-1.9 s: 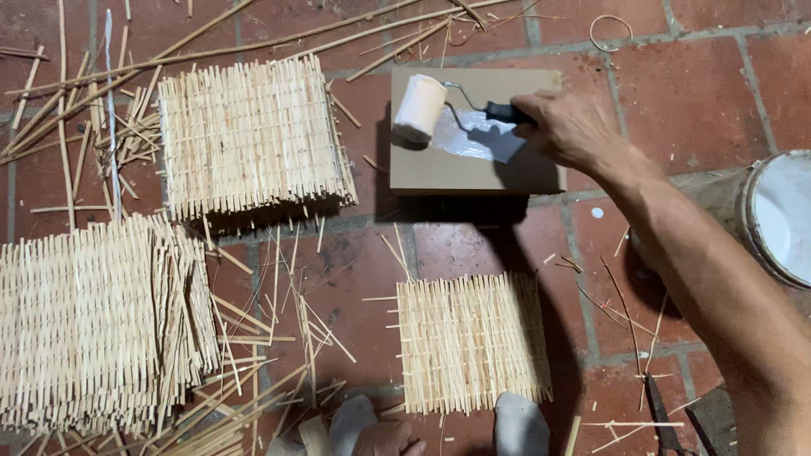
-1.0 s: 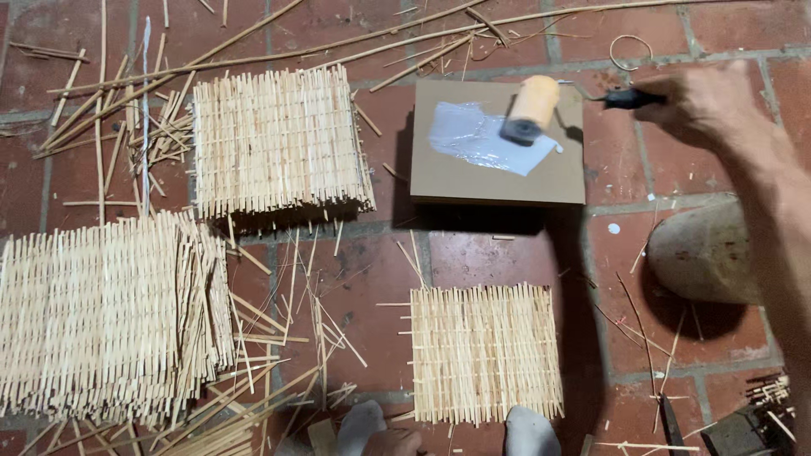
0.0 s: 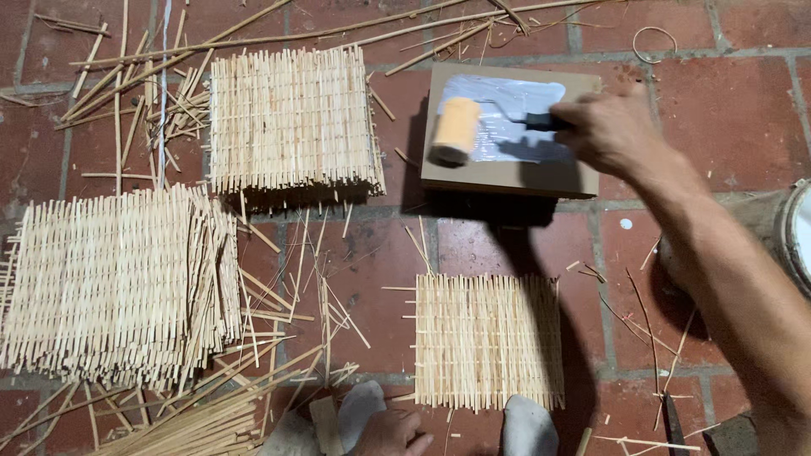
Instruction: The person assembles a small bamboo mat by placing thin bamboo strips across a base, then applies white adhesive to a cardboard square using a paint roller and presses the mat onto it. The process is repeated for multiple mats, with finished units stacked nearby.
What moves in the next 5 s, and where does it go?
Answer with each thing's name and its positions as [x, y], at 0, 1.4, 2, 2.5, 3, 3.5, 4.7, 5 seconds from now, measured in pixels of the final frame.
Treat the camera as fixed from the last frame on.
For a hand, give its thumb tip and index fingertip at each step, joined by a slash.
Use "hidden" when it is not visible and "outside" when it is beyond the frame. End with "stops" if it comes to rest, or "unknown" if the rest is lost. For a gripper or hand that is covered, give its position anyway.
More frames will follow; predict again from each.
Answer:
paint roller with black handle: [482, 123] [507, 104] [592, 104] [603, 97] [583, 147] [463, 82] [469, 166] [524, 172]
right hand: [566, 134]/[555, 119] [566, 144]/[580, 132] [599, 160]/[629, 171] [604, 159]/[629, 179] [650, 186]/[659, 165] [482, 130]/[492, 133] [509, 231]/[519, 218] [605, 197]/[603, 178]

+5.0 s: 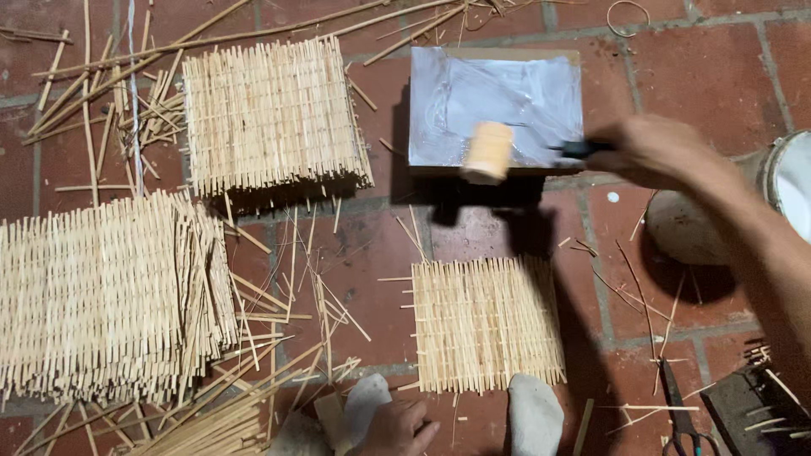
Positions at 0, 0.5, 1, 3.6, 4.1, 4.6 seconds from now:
paint roller with black handle: [512, 149] [531, 149] [577, 138] [557, 59] [451, 46] [699, 62]
right hand: [592, 168]/[589, 150] [616, 161]/[613, 137] [662, 145]/[661, 124] [627, 55]/[637, 30] [515, 39]/[512, 20] [756, 89]/[766, 68]

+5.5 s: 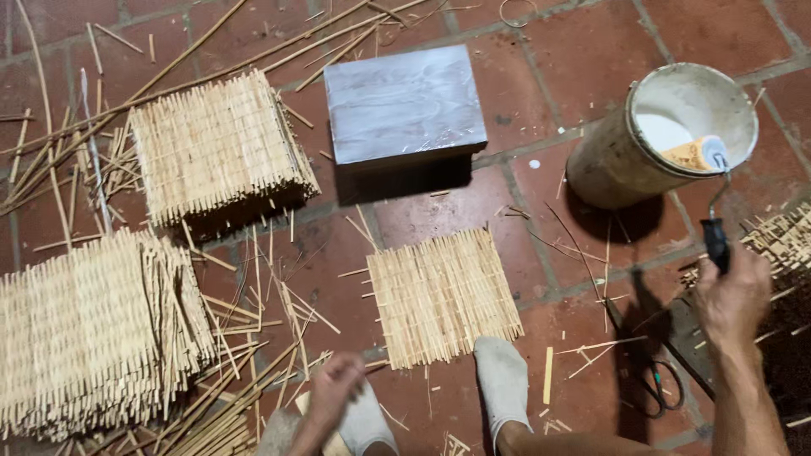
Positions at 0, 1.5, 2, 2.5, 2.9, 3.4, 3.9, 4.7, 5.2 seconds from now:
paint roller with black handle: [712, 175] [683, 166] [683, 166] [683, 166] [683, 166] hidden hidden hidden hidden
brown cardboard sheet: [404, 103] [412, 151] [412, 168] [438, 224] [439, 303] [442, 301] [442, 300] [453, 295] [455, 296]
left hand: [362, 365]/[364, 366] [309, 141]/[341, 184] [301, 141]/[331, 186] [317, 231]/[338, 249] [364, 333]/[358, 317] [374, 333]/[369, 320] [373, 330]/[372, 324] [381, 322]/[380, 315] [382, 319]/[386, 311]
right hand: [713, 265]/[730, 248] [502, 154]/[488, 148] [510, 166]/[494, 158] [543, 199]/[527, 190] [535, 315]/[518, 289] [526, 314]/[513, 289] [523, 311]/[511, 288] [538, 303]/[521, 285] [540, 299]/[523, 283]

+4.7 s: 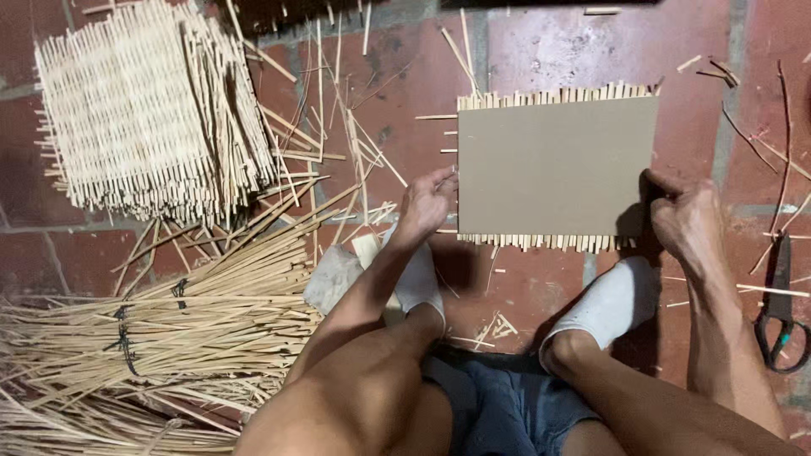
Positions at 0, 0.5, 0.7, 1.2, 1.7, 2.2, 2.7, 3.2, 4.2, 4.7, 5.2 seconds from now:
brown cardboard sheet: [555, 167] [558, 169] [559, 168] [564, 159] [562, 163] [561, 159] [555, 165] [560, 162] [555, 169] [543, 182] hidden
woven bamboo mat: [555, 168] [555, 168] [555, 168] [555, 168] [555, 168] [555, 168] [555, 168] [555, 168] [556, 168] [547, 184] [581, 152]
left hand: [454, 178]/[454, 169] [458, 177]/[463, 167] [457, 173]/[462, 164] [458, 164]/[466, 150] [456, 176]/[463, 162] [457, 166]/[467, 149] [457, 176]/[466, 154] [456, 169]/[454, 159] [464, 169]/[449, 162] [454, 177]/[467, 170] [461, 202]/[482, 207]
right hand: [668, 204]/[654, 174] [675, 200]/[659, 173] [682, 199]/[667, 170] [683, 196]/[672, 167] [680, 202]/[666, 168] [678, 202]/[666, 165] [663, 203]/[663, 170] [663, 181]/[675, 159] [652, 179]/[658, 166] [654, 185]/[651, 174] [719, 175]/[723, 122]

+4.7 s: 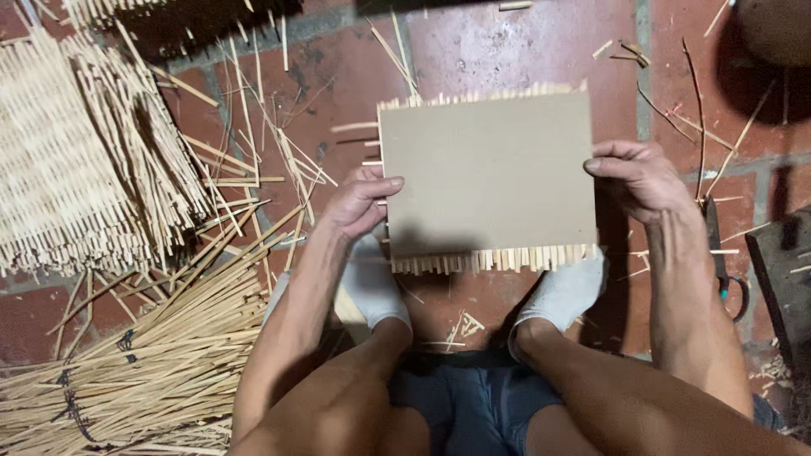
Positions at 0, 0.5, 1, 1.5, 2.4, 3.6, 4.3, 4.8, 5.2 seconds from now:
woven bamboo mat: [488, 179] [504, 151] [481, 176] [480, 163] [474, 165] [473, 165] [468, 167] [471, 166] [476, 157]
left hand: [399, 182]/[413, 172] [402, 211]/[421, 216] [389, 193]/[387, 181] [392, 172]/[391, 158] [383, 180]/[380, 163] [385, 177]/[381, 164] [395, 162]/[390, 151] [423, 169]/[416, 167] [467, 187]/[476, 161]
right hand: [590, 164]/[586, 154] [642, 151]/[639, 100] [579, 192]/[584, 172] [573, 179]/[573, 170] [561, 168]/[562, 155] [548, 174]/[561, 158] [554, 162]/[577, 127] [554, 168]/[562, 134] [552, 173]/[558, 140]

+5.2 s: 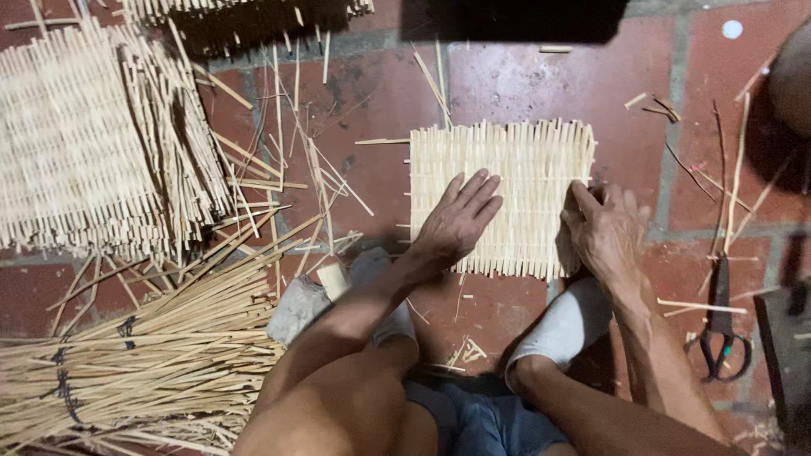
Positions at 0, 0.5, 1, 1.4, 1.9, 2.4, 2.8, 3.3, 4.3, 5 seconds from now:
short flat yellowish bamboo strip: hidden hidden [595, 335] [595, 335] [634, 283] [458, 97] [453, 97] [449, 104] [468, 104] [500, 103]
left hand: [483, 220]/[494, 196] [530, 242]/[533, 191] [497, 256]/[504, 210] [489, 251]/[494, 204] [538, 243]/[540, 191] [540, 247]/[520, 230] [535, 253]/[523, 231] [539, 243]/[521, 234] [536, 245]/[523, 219] [537, 244]/[534, 200]
right hand: [567, 216]/[577, 185] [568, 224]/[583, 190] [711, 372]/[712, 364] [638, 324]/[641, 324] [648, 267]/[653, 254] [496, 78]/[491, 76] [479, 81]/[481, 73] [475, 78]/[476, 75] [489, 86]/[492, 71] [521, 89]/[520, 80]

